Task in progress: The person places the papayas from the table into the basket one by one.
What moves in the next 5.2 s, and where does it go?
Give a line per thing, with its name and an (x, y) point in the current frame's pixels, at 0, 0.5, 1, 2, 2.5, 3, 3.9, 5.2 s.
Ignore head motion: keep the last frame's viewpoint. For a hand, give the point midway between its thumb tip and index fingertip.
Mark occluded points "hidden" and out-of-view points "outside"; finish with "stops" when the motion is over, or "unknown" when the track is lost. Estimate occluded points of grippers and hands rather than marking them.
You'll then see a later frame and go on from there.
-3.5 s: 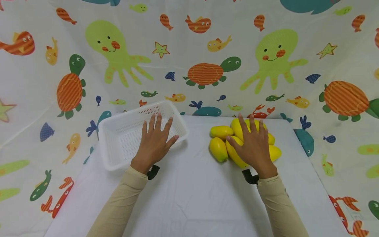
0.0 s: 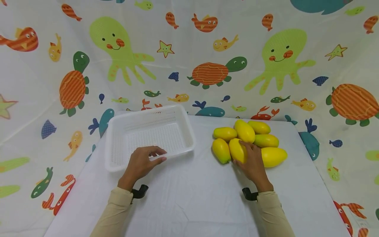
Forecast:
white plastic basket: (150, 138) (151, 140) (153, 142) (159, 148) (161, 150) (164, 152) stops
left hand: (162, 158) (162, 162) (163, 166) (168, 175) (169, 179) (170, 183) (157, 159) (120, 143)

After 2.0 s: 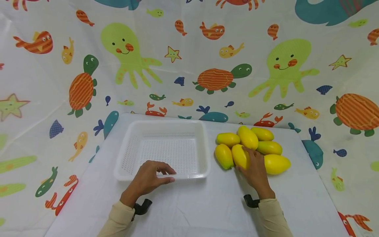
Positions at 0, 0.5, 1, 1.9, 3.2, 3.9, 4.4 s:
left hand: (171, 178) (172, 182) (174, 186) (161, 162) (125, 144) (131, 146) (130, 146)

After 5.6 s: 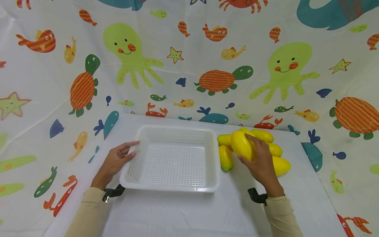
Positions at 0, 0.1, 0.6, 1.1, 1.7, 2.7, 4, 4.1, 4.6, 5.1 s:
large yellow papaya: (243, 147) (243, 146) (238, 139) (229, 135) (217, 132) (196, 133) (168, 148) (166, 150) (161, 158) (158, 163)
right hand: (240, 146) (239, 145) (233, 139) (224, 134) (212, 131) (190, 134) (162, 149) (160, 150) (154, 157) (150, 162)

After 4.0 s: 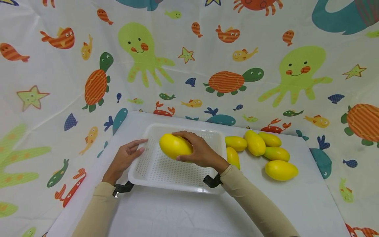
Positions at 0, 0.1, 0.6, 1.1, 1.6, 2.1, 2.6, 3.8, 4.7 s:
large yellow papaya: (176, 147) (175, 148) (169, 156) (165, 161) (163, 166) (160, 171) stops
right hand: (170, 147) (169, 148) (162, 155) (158, 160) (155, 164) (152, 169) (152, 171) (159, 157) (196, 133)

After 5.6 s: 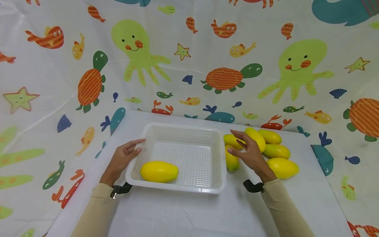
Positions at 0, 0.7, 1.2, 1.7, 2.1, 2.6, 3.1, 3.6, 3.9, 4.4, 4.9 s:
small yellow papaya with green tip: (232, 159) (232, 159) (232, 158) (233, 159) (236, 155) (238, 149) (235, 141) (227, 136) (222, 135) (211, 136) (204, 142)
right hand: (226, 140) (228, 151) (225, 154) (227, 155) (231, 152) (233, 145) (230, 138) (224, 133) (218, 132) (207, 134) (199, 139)

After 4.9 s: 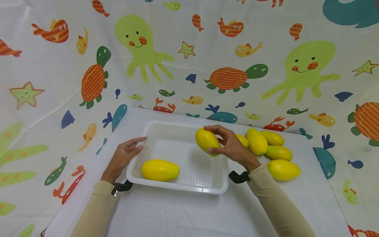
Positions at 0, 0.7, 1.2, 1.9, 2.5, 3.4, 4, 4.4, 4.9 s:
small yellow papaya with green tip: (208, 142) (202, 150) (201, 156) (200, 166) (196, 170) (193, 175) (193, 176) (197, 176) (197, 176)
right hand: (202, 139) (196, 146) (194, 152) (192, 165) (187, 168) (185, 173) (184, 175) (183, 172) (186, 159)

